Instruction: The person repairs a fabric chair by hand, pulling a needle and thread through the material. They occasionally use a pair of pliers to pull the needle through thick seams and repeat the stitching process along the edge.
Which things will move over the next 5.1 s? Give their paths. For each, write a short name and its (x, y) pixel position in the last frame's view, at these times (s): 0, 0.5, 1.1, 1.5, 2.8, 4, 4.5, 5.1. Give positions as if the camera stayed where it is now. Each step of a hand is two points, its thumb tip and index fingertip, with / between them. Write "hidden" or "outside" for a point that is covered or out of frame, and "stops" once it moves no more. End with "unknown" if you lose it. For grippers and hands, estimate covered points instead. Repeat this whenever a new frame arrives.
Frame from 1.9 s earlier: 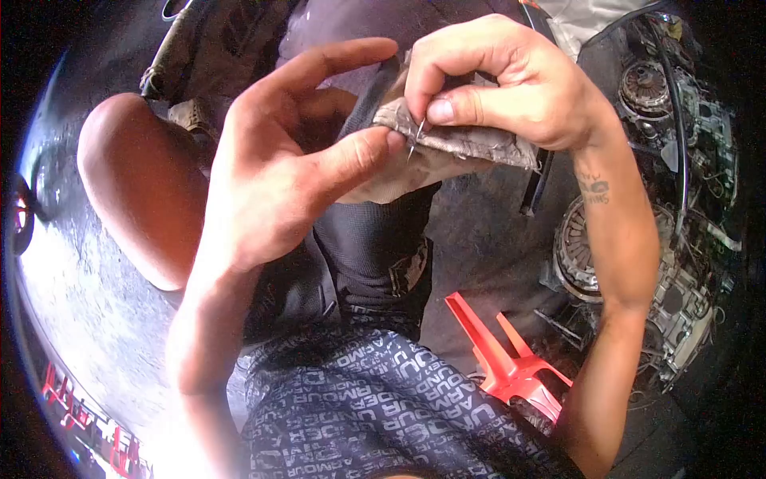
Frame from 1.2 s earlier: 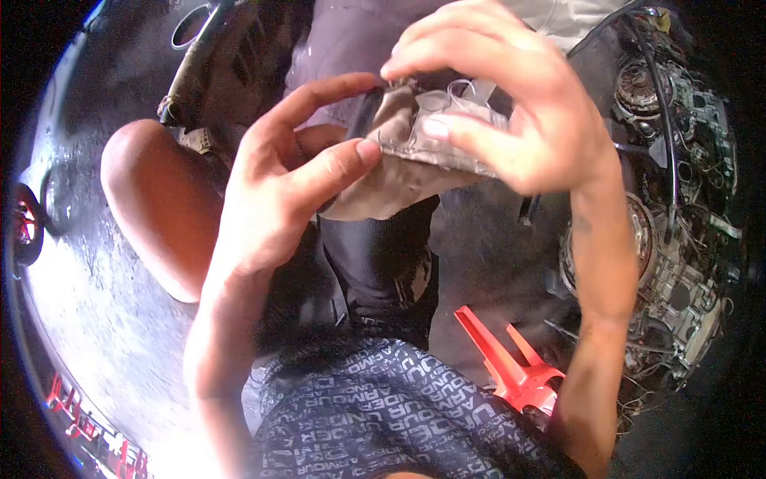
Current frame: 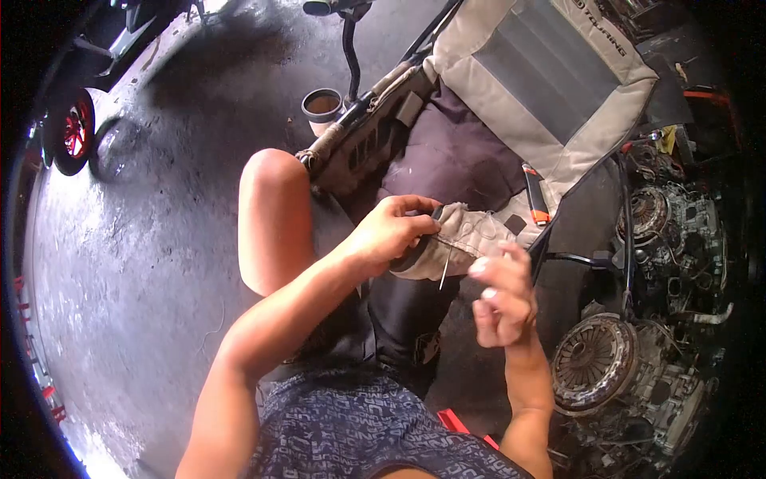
beige fabric chair armrest flap: (458, 239) (463, 235) (462, 245) (458, 240) (475, 262) (471, 236) stops
sewing needle with thread: (445, 273) (445, 285) (528, 422) outside (453, 372) (442, 261) stops
left hand: (435, 226)/(442, 213) (436, 228)/(438, 230) (452, 226)/(442, 228) (436, 215)/(441, 223) (443, 255)/(457, 245) (439, 230)/(447, 225) stops
right hand: (485, 294)/(491, 293) (453, 283)/(446, 275) (484, 427)/(490, 422) outside (475, 380)/(474, 368) (445, 275)/(439, 276) (444, 275)/(437, 273) (441, 272)/(435, 271)

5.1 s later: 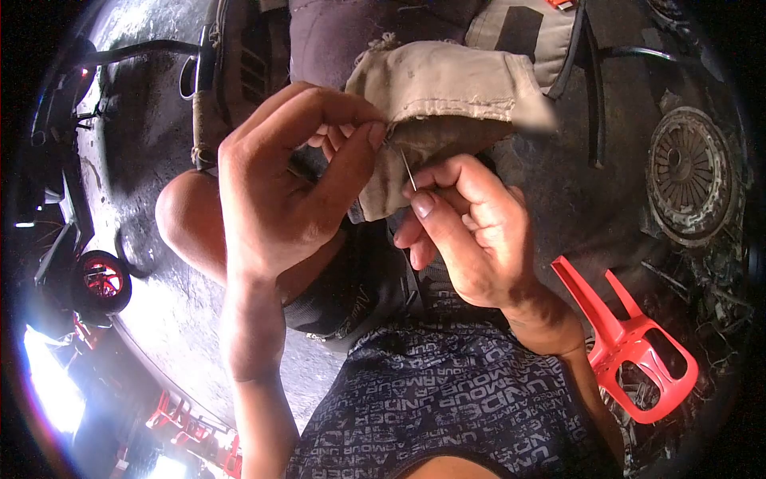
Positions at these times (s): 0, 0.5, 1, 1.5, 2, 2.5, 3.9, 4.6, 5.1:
beige fabric chair armrest flap: (440, 102) (439, 100) (439, 94) (444, 92) (447, 84) (454, 102) (438, 106) (451, 111) (451, 115)
left hand: (366, 133)/(369, 120) (367, 136)/(370, 120) (363, 138)/(364, 125) (365, 136)/(365, 127) (396, 162)/(412, 122) (419, 216)/(421, 179) (394, 208)/(384, 158) (399, 216)/(395, 160) (367, 150)/(333, 133)
right hand: (421, 194)/(413, 192) (415, 193)/(405, 188) (412, 186)/(403, 178) (415, 182)/(409, 175) (426, 178)/(414, 164) (445, 182)/(419, 167) (439, 183)/(420, 178) (450, 188)/(419, 180) (462, 216)/(457, 185)

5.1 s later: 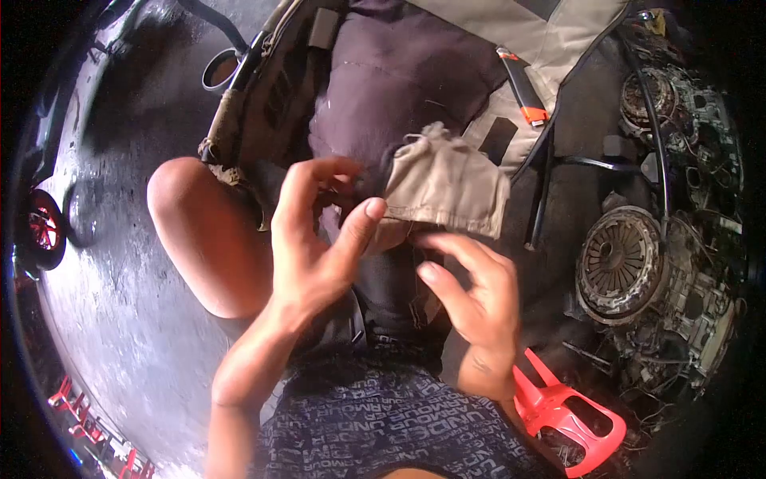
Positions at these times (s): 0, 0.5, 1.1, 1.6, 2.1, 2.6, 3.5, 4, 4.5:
beige fabric chair armrest flap: (443, 192) (439, 177) (427, 181) (426, 188) (434, 185) (448, 199) (443, 199) (436, 186) (420, 176)
sewing needle with thread: hidden (424, 209) (504, 209) (578, 212) (693, 117) hidden hidden (506, 205) (439, 194)
left hand: (379, 199)/(357, 178) (394, 194)/(392, 194) (395, 197)/(390, 191) (383, 192)/(380, 187) (388, 185)/(382, 175) (412, 242)/(408, 191) (401, 241)/(405, 204) (402, 218)/(391, 158) (401, 196)/(395, 159)
right hand: (429, 264)/(428, 241) (430, 219)/(443, 204) (440, 211)/(446, 194) (557, 222)/(538, 214) unknown

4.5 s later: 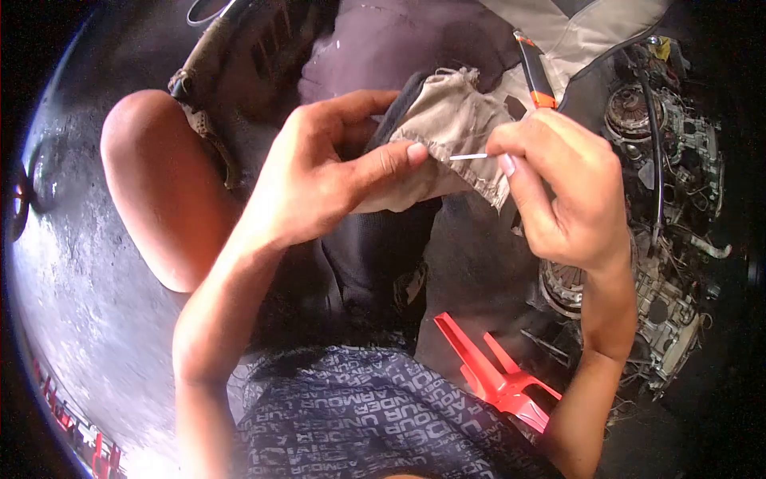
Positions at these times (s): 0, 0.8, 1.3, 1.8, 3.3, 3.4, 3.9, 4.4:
beige fabric chair armrest flap: (445, 134) (439, 132) (435, 133) (442, 134) (448, 143) (446, 142) (443, 143) (432, 147)
sewing needle with thread: (470, 157) (455, 146) (451, 137) (464, 142) (459, 138) (457, 138) (448, 134) (449, 140)
left hand: (427, 152)/(412, 113) (423, 143)/(405, 113) (395, 154)/(410, 121) (396, 154)/(412, 139) (405, 156)/(419, 145) (410, 155)/(422, 142) (399, 157)/(407, 125) (393, 164)/(410, 115)
right hand: (517, 153)/(504, 148) (500, 142)/(484, 134) (486, 128)/(477, 122) (492, 141)/(483, 132) (486, 136)/(476, 130) (482, 132)/(473, 127) (481, 121)/(470, 119) (475, 137)/(451, 115)

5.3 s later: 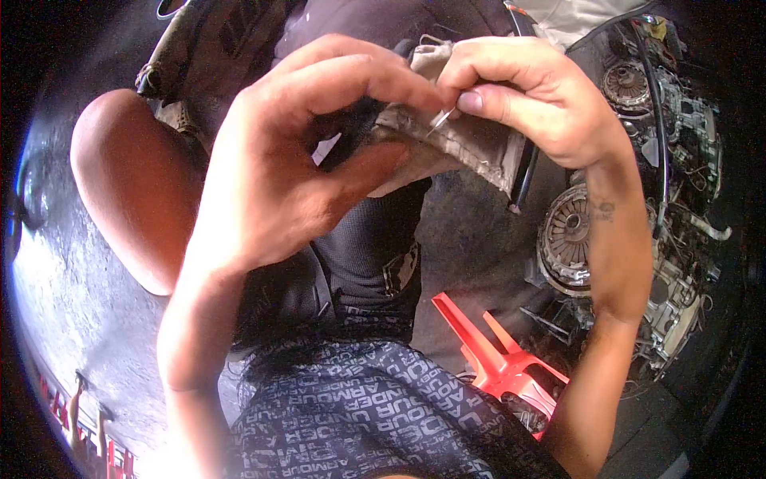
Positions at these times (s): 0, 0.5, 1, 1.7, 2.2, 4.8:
left hand: (380, 165)/(419, 107) (399, 157)/(417, 111) (406, 138)/(413, 96) (400, 126)/(420, 108) (403, 131)/(422, 106) unknown
right hand: (466, 104)/(459, 102) (452, 117)/(438, 124) (460, 109)/(447, 112) (469, 112)/(449, 120) (456, 118)/(444, 131) unknown

